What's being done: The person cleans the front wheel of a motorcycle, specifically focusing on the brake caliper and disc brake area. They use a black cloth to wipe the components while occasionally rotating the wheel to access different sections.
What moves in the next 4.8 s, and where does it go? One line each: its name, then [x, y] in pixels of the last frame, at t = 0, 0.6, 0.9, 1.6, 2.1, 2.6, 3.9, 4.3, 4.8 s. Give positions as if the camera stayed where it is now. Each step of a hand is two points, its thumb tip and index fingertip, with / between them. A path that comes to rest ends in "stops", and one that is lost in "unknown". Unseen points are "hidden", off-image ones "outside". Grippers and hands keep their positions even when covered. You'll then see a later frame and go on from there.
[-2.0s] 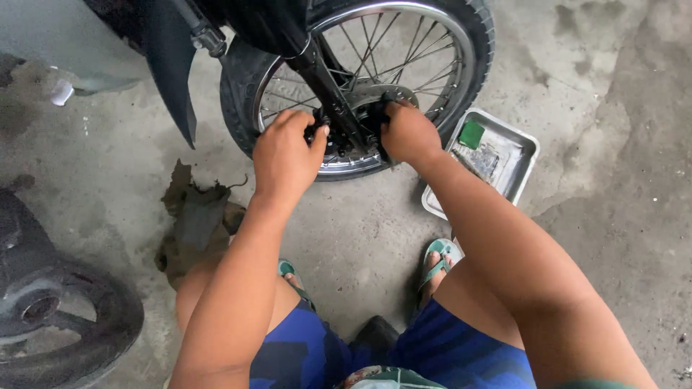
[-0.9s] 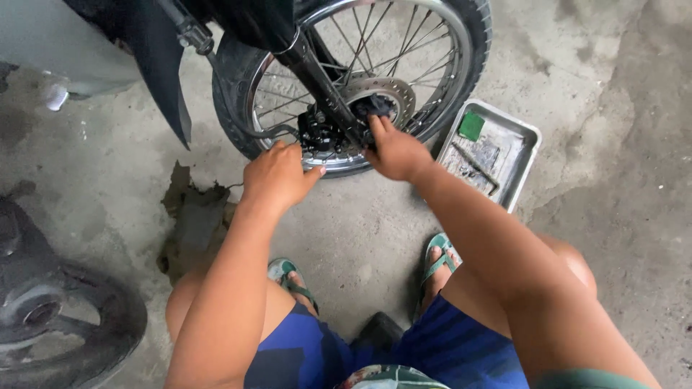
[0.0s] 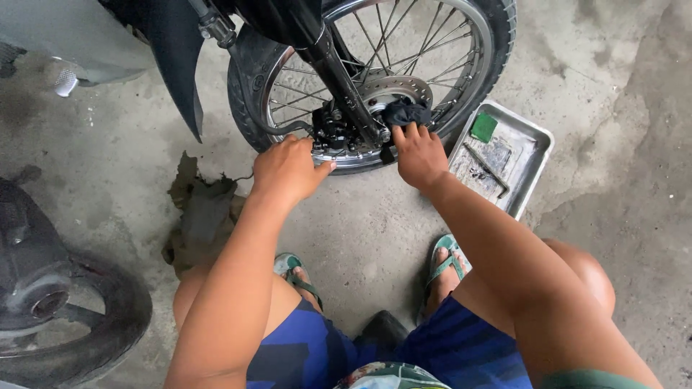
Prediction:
black cloth: [405, 115] [400, 106] [396, 108] [390, 105] [385, 104] [386, 105] [393, 110] [397, 119] [403, 119]
left hand: [328, 166]/[308, 149] [338, 169]/[319, 157] [336, 170]/[316, 157] [339, 171]/[319, 157] [340, 171]/[320, 158] [338, 168]/[319, 157] [349, 170]/[326, 151] stops
right hand: [402, 150]/[399, 136] [403, 141]/[395, 123] [409, 142]/[396, 127] [397, 140]/[385, 116] [397, 134]/[381, 120] [394, 141]/[380, 118] [402, 153]/[400, 127] [406, 161]/[407, 143] [398, 156]/[398, 129]

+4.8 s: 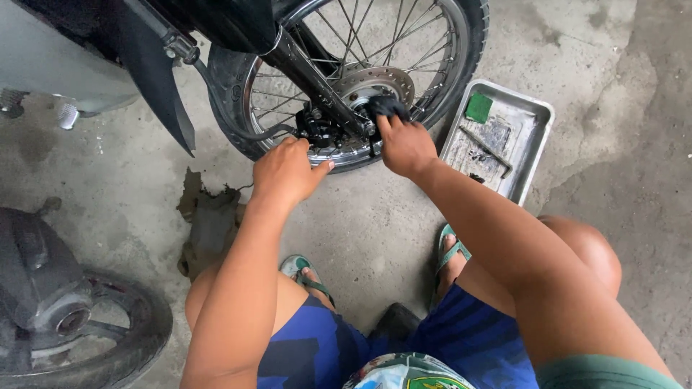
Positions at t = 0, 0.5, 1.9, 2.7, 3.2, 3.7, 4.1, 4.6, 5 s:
black cloth: [387, 109] [388, 121] [393, 111] [394, 125] [393, 122] [387, 129] [389, 133] [374, 137] [378, 137]
left hand: [328, 167]/[305, 152] [329, 167]/[308, 152] [332, 173]/[314, 161] [339, 162]/[321, 145] [342, 160]/[323, 142] [337, 156]/[321, 138] [326, 155]/[302, 116] [328, 156]/[306, 123] [328, 156]/[304, 125]
right hand: [387, 147]/[384, 121] [397, 158]/[382, 133] [406, 143]/[402, 135] [396, 165]/[393, 140] [401, 149]/[390, 142] [393, 157]/[385, 155] [379, 164]/[380, 159] [363, 161]/[363, 153] [373, 163]/[373, 161]

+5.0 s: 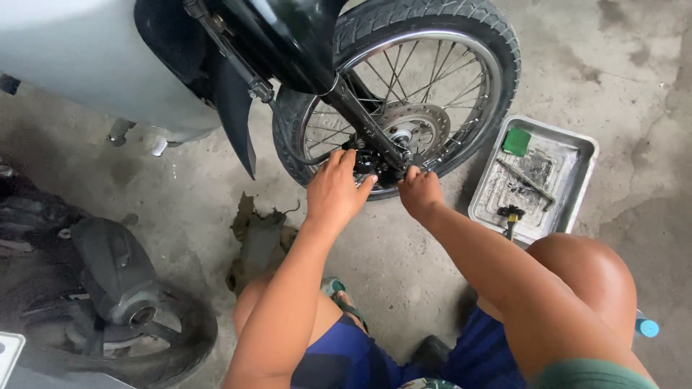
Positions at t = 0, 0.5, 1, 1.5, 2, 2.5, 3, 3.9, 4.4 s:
black cloth: [416, 168] [415, 171] [431, 157] [445, 166] [428, 160] [416, 167] [419, 167] [426, 166] [423, 161]
left hand: [370, 179]/[351, 153] [378, 172]/[359, 148] [375, 174]/[354, 151] [373, 180]/[354, 158] [375, 179]/[357, 155] [370, 184]/[351, 160] [376, 186]/[358, 162] stops
right hand: [411, 191]/[411, 190] [410, 195]/[411, 194] [440, 186]/[443, 182] [458, 188]/[460, 187] [436, 180]/[441, 175] [408, 198]/[415, 186] [405, 205]/[415, 186] [443, 189]/[441, 183] [437, 188]/[434, 179]

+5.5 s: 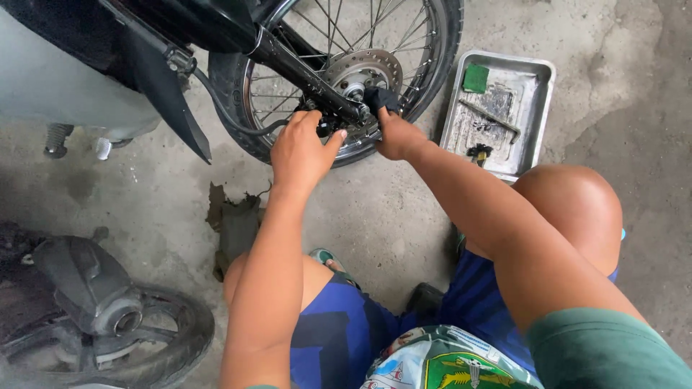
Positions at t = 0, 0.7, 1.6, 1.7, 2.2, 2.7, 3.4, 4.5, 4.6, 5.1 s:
black cloth: [381, 102] [371, 129] [379, 122] [376, 122] [369, 126] [359, 77] [356, 79] [327, 116] [324, 123] [320, 171]
left hand: [340, 133]/[318, 116] [329, 135]/[307, 118] [333, 135]/[310, 118] [335, 134]/[311, 117] [332, 139]/[311, 123] [341, 116]/[319, 102] [340, 127]/[316, 109] [305, 118]/[306, 134] [310, 122]/[307, 138] [306, 150]/[308, 151]
right hand: [376, 145]/[380, 112] [354, 155]/[352, 136] [389, 131]/[392, 114] [384, 137]/[385, 112] [370, 125]/[373, 108] [358, 71]/[364, 84] [349, 90]/[366, 71] [358, 110]/[367, 111] [348, 104]/[354, 113] [325, 161]/[321, 145]

